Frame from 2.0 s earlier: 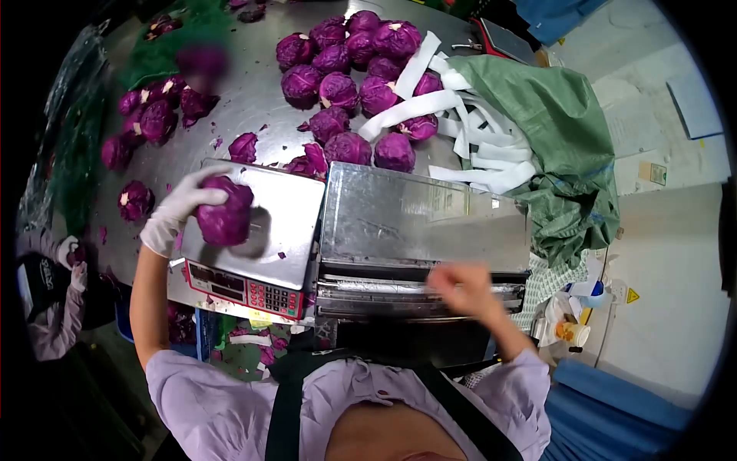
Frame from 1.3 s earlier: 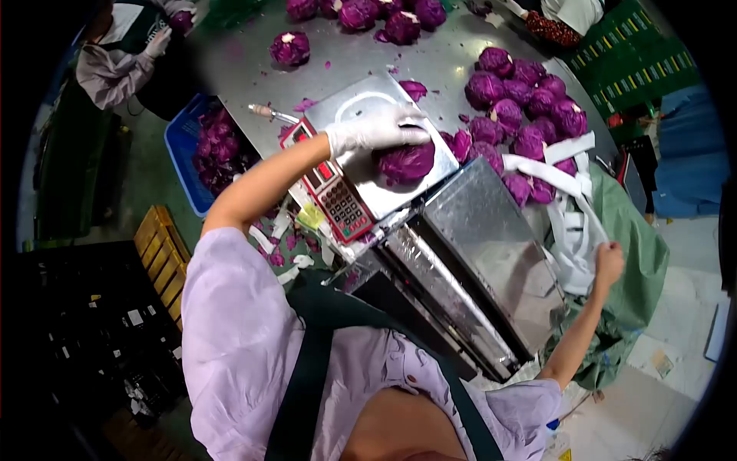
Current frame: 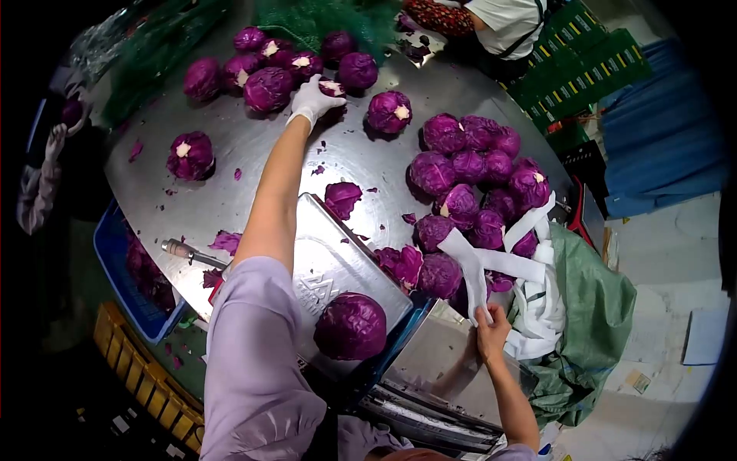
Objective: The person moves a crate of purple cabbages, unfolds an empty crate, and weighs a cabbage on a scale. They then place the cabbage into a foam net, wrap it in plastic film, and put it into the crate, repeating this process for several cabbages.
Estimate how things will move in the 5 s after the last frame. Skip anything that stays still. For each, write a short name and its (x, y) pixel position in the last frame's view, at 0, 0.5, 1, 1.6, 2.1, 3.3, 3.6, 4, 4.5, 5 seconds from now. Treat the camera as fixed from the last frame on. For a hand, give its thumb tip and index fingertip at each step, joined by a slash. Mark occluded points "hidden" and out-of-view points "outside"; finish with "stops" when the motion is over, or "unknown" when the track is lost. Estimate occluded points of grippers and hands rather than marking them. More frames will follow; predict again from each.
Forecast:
purple cabbage: (350, 326) (350, 326) (350, 326) (372, 350) (342, 337) (336, 326) stops
purple cabbage: (329, 97) (292, 205) (266, 298) stops
white foam net: (471, 271) (471, 271) (565, 362) (551, 404) (464, 400) (332, 374) (345, 453) (400, 440) (329, 417) (303, 284)
left hand: (343, 105)/(315, 77) (295, 218)/(291, 166) (326, 366)/(362, 321) (351, 373)/(409, 370) (315, 360)/(375, 344) (197, 280)/(195, 263) (295, 428)/(297, 392) (326, 452)/(341, 442) (255, 408)/(249, 406) (248, 228)/(246, 225)
right hand: (481, 309)/(485, 308) (482, 309)/(485, 307) (569, 410)/(578, 401) (561, 449)/(575, 434) (530, 434)/(542, 407) (370, 367)/(382, 333) (348, 419)/(351, 411) (411, 429)/(407, 416) (418, 408)/(414, 401) (373, 305)/(362, 295)

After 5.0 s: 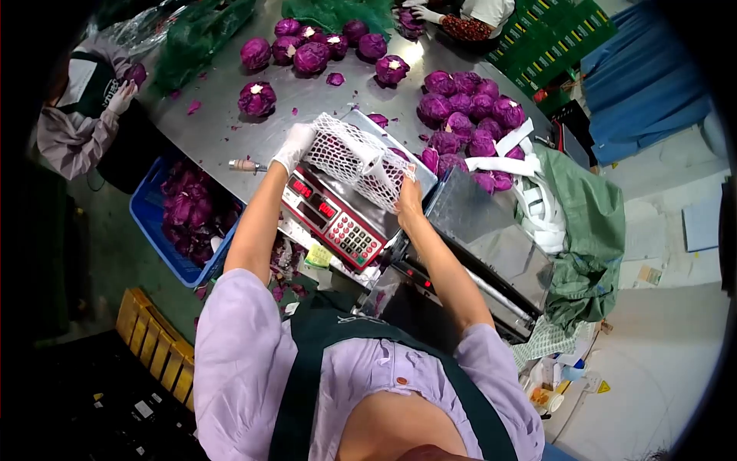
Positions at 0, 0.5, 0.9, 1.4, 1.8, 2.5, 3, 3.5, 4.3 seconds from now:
purple cabbage: (385, 175) (399, 171) (404, 163) (399, 158) (399, 167) (525, 196) (535, 225) (529, 226) (525, 224)
purple cabbage: (335, 150) (336, 155) (344, 151) (356, 161) (357, 172) (497, 216) (508, 236) (502, 247) (495, 241)
white foam net: (357, 161) (368, 165) (371, 169) (374, 175) (378, 179) (504, 203) (516, 230) (509, 237) (509, 232)
left hand: (320, 121)/(313, 128) (322, 134)/(337, 136) (333, 129)/(351, 130) (349, 160)/(359, 142) (357, 205)/(354, 144) (475, 235)/(496, 186) (512, 243)/(510, 192) (519, 228)/(501, 225) (463, 235)/(474, 223)
right hand: (410, 165)/(399, 174) (421, 150)/(400, 151) (416, 146)/(398, 147) (428, 164)/(400, 166) (410, 156)/(410, 148) (513, 216)/(530, 184) (533, 225)/(535, 205) (523, 223)/(527, 200) (526, 276)/(533, 263)

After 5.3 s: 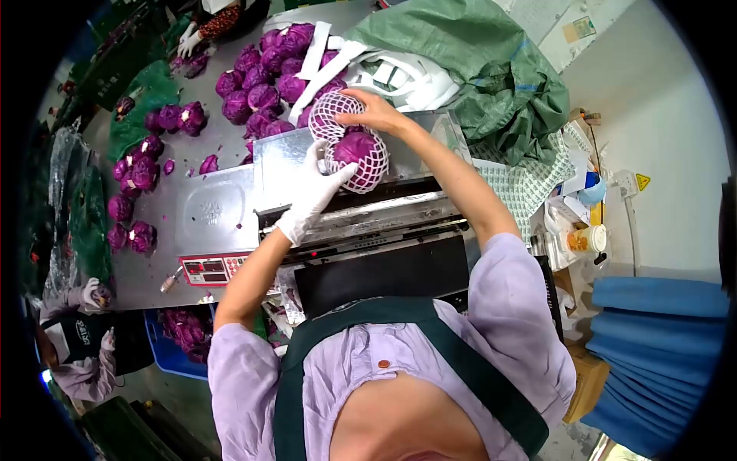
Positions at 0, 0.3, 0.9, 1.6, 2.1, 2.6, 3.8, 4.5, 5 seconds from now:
purple cabbage: (337, 119) (336, 122) (336, 122) (336, 122) (336, 122) (336, 122) (361, 151) (344, 111) (368, 259)
purple cabbage: (358, 158) (351, 161) (351, 161) (351, 161) (351, 161) (351, 161) (366, 174) (351, 158) (385, 299)
white foam net: (348, 141) (344, 144) (344, 144) (344, 144) (344, 144) (344, 144) (363, 160) (346, 132) (382, 293)
clear plastic film: hidden hidden (372, 233) (374, 227) (371, 223) (358, 308) (365, 164) (348, 138) (377, 275)
left hand: (358, 168)/(328, 142) (301, 222)/(324, 198) (281, 246)/(288, 255) (274, 246)/(284, 232) (286, 214)/(293, 211) (195, 336)/(209, 332) (355, 177)/(336, 180) (342, 195)/(323, 127) (382, 341)/(363, 266)
right hand: (338, 120)/(344, 95) (427, 173)/(412, 158) (475, 229)/(466, 232) (496, 221)/(490, 226) (492, 214)/(485, 220) (655, 265)/(664, 262) (388, 174)/(396, 128) (369, 184)/(366, 114) (410, 328)/(408, 253)

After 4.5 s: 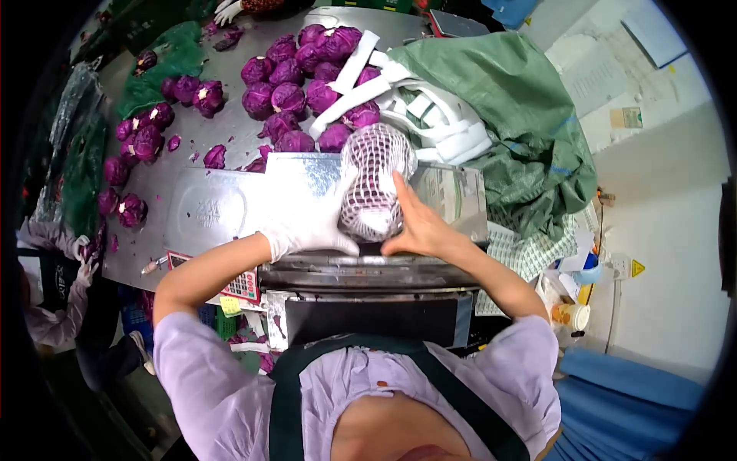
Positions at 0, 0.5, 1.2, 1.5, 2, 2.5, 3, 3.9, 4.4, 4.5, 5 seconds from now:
purple cabbage: (378, 156) (378, 350) (383, 338) (387, 323) (401, 347) (385, 383) (424, 399) (496, 426) (490, 409) (493, 408) hidden
purple cabbage: (373, 210) (383, 378) (374, 374) (382, 363) (379, 391) (389, 418) (407, 429) (472, 430) (466, 415) (471, 418) hidden
white foam net: (375, 182) (383, 374) (379, 355) (383, 342) (390, 367) (385, 387) (423, 400) (483, 427) (478, 411) (480, 414) hidden
clear plastic film: (375, 188) (382, 356) (372, 352) (365, 341) (389, 365) (389, 380) (426, 395) (482, 427) (477, 411) (480, 414) hidden
left hand: (354, 247)/(351, 167) (374, 412)/(369, 344) (345, 351)/(340, 357) (322, 322)/(310, 325) (373, 337)/(393, 334) (398, 390)/(408, 381) (424, 400)/(435, 385) (475, 377)/(468, 380) (477, 369)/(470, 370) (473, 368)/(466, 369) (308, 306)/(316, 300)
right hand: (386, 244)/(400, 166) (400, 403)/(414, 338) (414, 342)/(412, 355) (432, 319)/(433, 332) (412, 352)/(418, 348) (392, 343)/(396, 345) (446, 384)/(446, 374) (491, 430)/(493, 430) (484, 414)/(486, 417) (494, 411)/(501, 414) (360, 349)/(360, 341)

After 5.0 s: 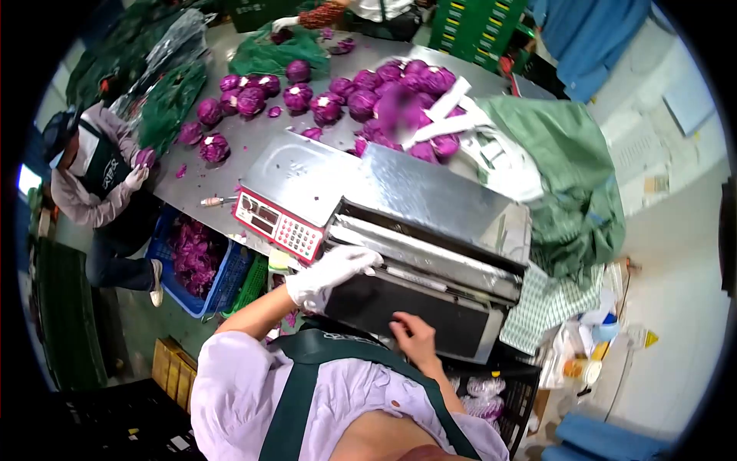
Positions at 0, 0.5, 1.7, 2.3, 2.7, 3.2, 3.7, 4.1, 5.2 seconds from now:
purple cabbage: (326, 108) (326, 108) (315, 179) (299, 175) (298, 177) (298, 177) (296, 177) (345, 216) (446, 189)
white foam net: (447, 127) (447, 127) (436, 130) (486, 193) (388, 220) (328, 177) (302, 190) (342, 223) (446, 187)
left hand: (373, 259)/(377, 261) (322, 110)/(305, 99) (303, 187)/(304, 135) (285, 168)/(291, 156) (350, 207)/(359, 205) (289, 199)/(289, 196) (285, 177)/(299, 178) (316, 198)/(334, 192) (387, 240)/(401, 233)
right hand: (397, 324)/(400, 315) (363, 299)/(364, 296) (457, 126)/(479, 117) (473, 125)/(468, 123) (375, 174)/(380, 176) (355, 136)/(356, 138) (321, 158)/(321, 169) (372, 206)/(366, 207) (464, 269)/(458, 261)

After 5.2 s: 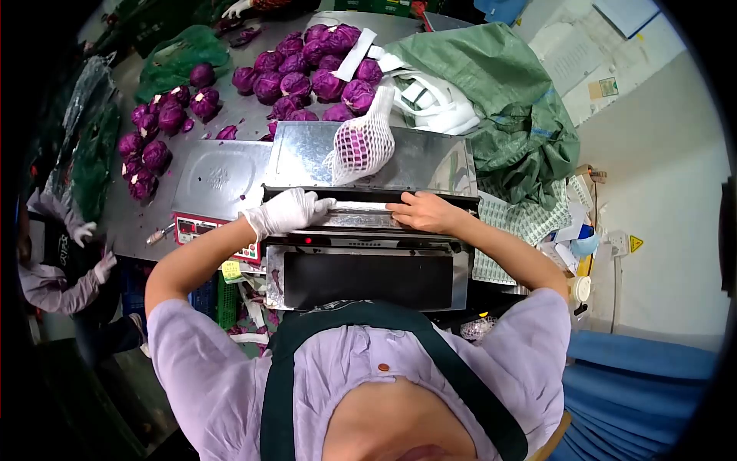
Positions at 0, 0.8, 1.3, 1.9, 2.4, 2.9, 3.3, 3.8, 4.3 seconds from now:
purple cabbage: (364, 145) (363, 149) (368, 246) (361, 295) (377, 310) (423, 400) (428, 396) (497, 423) (495, 413)
white foam net: (364, 143) (363, 149) (368, 247) (360, 293) (377, 310) (424, 400) (429, 396) (498, 423) (495, 413)
clear plastic film: (360, 211) (364, 158) (367, 243) (362, 290) (378, 306) (424, 399) (431, 396) (498, 423) (496, 413)
left hand: (319, 217)/(330, 205) (347, 188)/(345, 126) (352, 263)/(348, 246) (320, 279)/(314, 286) (369, 284)/(369, 279) (447, 375)/(449, 383) (453, 361)/(445, 380) (494, 384)/(490, 386) (444, 318)/(442, 323)
right hand: (409, 222)/(399, 216) (381, 174)/(386, 123) (389, 259)/(388, 233) (401, 291)/(407, 309) (402, 295)/(407, 307) (403, 358)/(413, 352) (471, 376)/(483, 365) (503, 438)/(500, 424) (511, 397)/(509, 395)

